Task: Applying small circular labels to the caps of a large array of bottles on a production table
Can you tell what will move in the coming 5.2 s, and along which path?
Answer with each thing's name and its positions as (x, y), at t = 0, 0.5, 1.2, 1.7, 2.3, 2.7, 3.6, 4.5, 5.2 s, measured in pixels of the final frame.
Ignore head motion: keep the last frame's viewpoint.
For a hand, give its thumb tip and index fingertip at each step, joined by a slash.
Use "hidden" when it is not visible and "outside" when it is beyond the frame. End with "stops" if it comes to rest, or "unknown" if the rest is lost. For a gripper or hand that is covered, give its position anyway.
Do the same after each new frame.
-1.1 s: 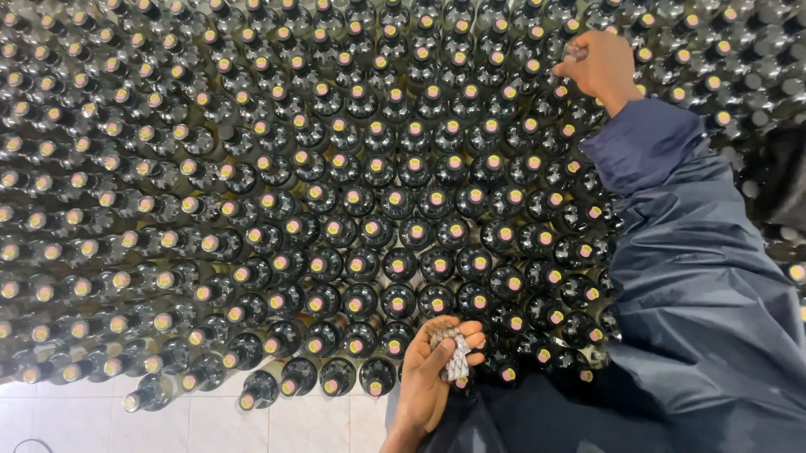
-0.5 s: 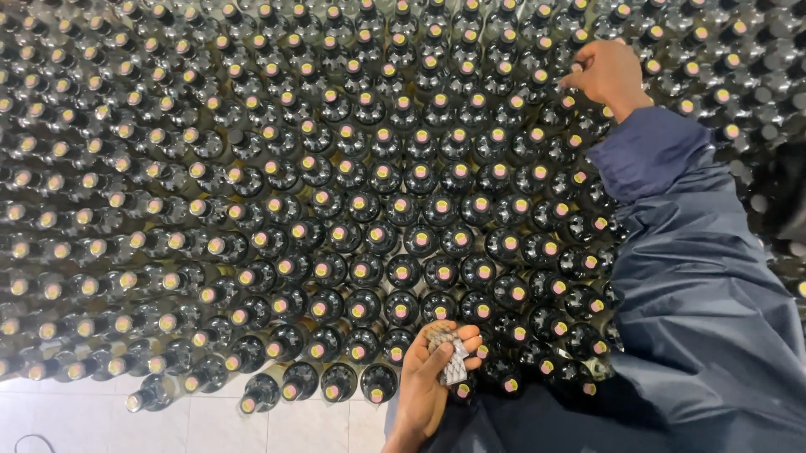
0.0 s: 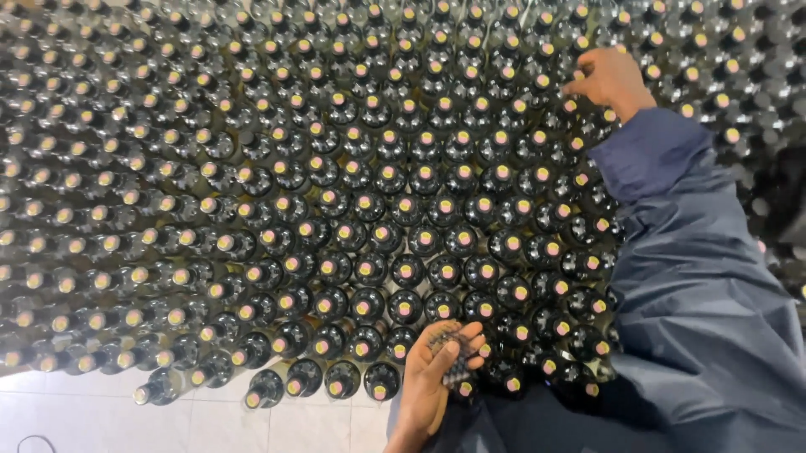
stack of clear patterned plastic cap seals: (451, 355) (437, 338) (452, 352) (441, 354) (445, 346) (442, 338) (415, 321) (428, 333) (415, 312)
clear plastic cap seal: hidden hidden (521, 152) (560, 80) (549, 83) hidden hidden hidden hidden
clear plastic cap seal: hidden hidden hidden hidden hidden hidden (450, 241) (517, 62) hidden
left hand: (454, 339)/(459, 325) (442, 323)/(443, 316) (443, 327)/(450, 320) (435, 336)/(439, 318) (442, 332)/(446, 314) (446, 328)/(445, 305) (429, 308)/(428, 302) (429, 324)/(431, 302) (416, 295)/(418, 285)
right hand: (564, 87)/(579, 58) (579, 76)/(593, 36) (542, 146)/(526, 153) (558, 62)/(573, 90) (535, 92)/(554, 67) (526, 91)/(551, 67) (450, 241)/(446, 239) (501, 59)/(520, 79) (436, 170)/(440, 176)

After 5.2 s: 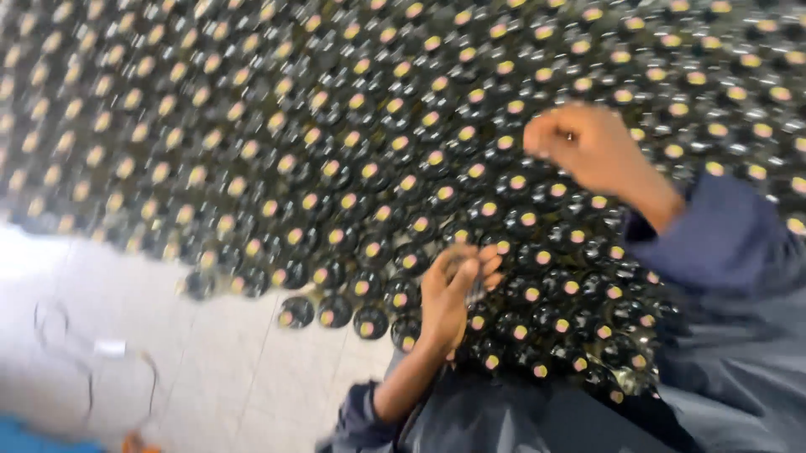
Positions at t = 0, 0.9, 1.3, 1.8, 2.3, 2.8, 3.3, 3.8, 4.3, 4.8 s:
stack of clear patterned plastic cap seals: (467, 277) (469, 304) (478, 305) (484, 311) (459, 276) (465, 321) (478, 329) (477, 320) (474, 318) (443, 294)
clear plastic cap seal: (534, 142) (612, 51) (588, 42) (591, 46) hidden hidden hidden hidden hidden hidden
clear plastic cap seal: hidden hidden hidden hidden (493, 221) (541, 133) (570, 28) (557, 27) (550, 32) (546, 34)
left hand: (474, 261)/(476, 252) (474, 291)/(476, 269) (478, 289)/(482, 270) (488, 313)/(487, 280) (472, 261)/(472, 252) (477, 317)/(475, 294) (485, 329)/(500, 309) (485, 321)/(498, 302) (481, 319)/(494, 300) (451, 280)/(457, 275)
right hand: (533, 139)/(534, 147) (615, 34)/(637, 67) (586, 26)/(611, 52) (568, 52)/(592, 34) (487, 219)/(485, 204) (563, 122)/(555, 127) (577, 12)/(578, 7) (561, 3)/(566, 23) (530, 36)/(546, 22) (530, 44)/(548, 19)

